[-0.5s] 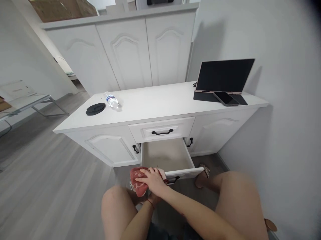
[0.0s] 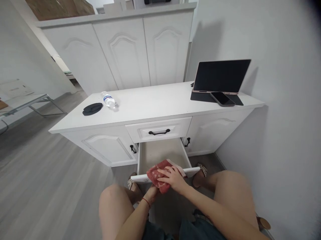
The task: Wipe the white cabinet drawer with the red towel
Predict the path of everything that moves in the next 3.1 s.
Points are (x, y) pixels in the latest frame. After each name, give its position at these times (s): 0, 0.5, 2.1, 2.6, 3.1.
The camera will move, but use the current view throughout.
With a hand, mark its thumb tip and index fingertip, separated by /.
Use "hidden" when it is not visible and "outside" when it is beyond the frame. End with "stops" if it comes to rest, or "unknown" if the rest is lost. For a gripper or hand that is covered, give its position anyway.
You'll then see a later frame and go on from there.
red towel: (161, 175) (182, 170) hidden (156, 171) hidden
white drawer with black handle: (163, 164) (163, 165) (163, 157) stops
left hand: (163, 176)/(164, 173) (165, 178)/(163, 180) unknown
right hand: (162, 182)/(157, 181) (186, 174)/(178, 175) unknown

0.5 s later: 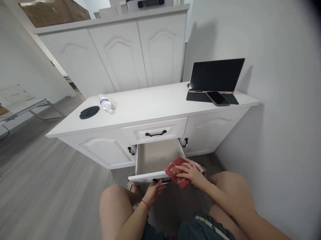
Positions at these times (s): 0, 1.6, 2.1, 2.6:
red towel: (180, 171) hidden (154, 173) hidden
white drawer with black handle: (160, 166) (161, 158) stops

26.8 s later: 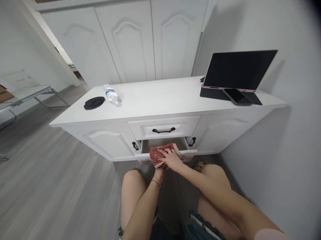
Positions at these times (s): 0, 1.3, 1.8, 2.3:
red towel: (161, 154) (180, 162) (165, 163) (143, 162)
left hand: (168, 161)/(167, 158) (167, 159)/(164, 162) (165, 165)/(163, 165) (144, 175)/(142, 175)
right hand: (162, 161)/(157, 160) (171, 163)/(173, 156) (158, 161)/(156, 162) (148, 160)/(148, 159)

